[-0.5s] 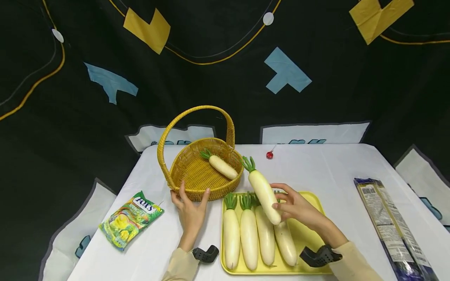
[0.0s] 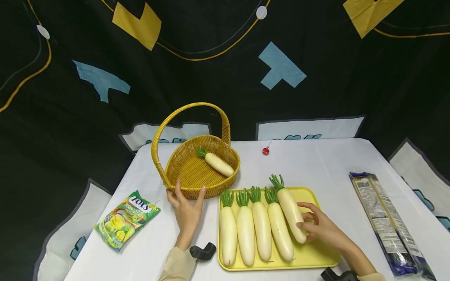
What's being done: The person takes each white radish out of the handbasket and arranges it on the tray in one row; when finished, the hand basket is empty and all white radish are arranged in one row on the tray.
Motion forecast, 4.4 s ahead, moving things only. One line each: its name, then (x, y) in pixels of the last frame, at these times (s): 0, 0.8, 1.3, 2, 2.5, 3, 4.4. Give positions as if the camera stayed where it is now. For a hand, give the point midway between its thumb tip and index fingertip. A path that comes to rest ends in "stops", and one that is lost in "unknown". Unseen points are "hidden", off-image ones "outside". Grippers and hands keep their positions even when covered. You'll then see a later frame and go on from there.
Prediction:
white radish with green leaves: (290, 212) (294, 228) (288, 229) stops
right hand: (290, 212) (289, 227) (287, 214) (271, 170) (221, 156) (210, 156) (205, 165)

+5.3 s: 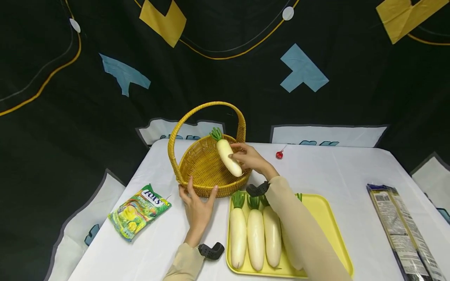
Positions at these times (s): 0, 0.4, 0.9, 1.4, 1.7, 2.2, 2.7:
white radish with green leaves: (228, 156) (239, 156) (271, 178) (309, 205) (322, 218) (325, 235) (325, 238)
right hand: (225, 151) (237, 150) (269, 171) (306, 197) (319, 208) (319, 223) (316, 225)

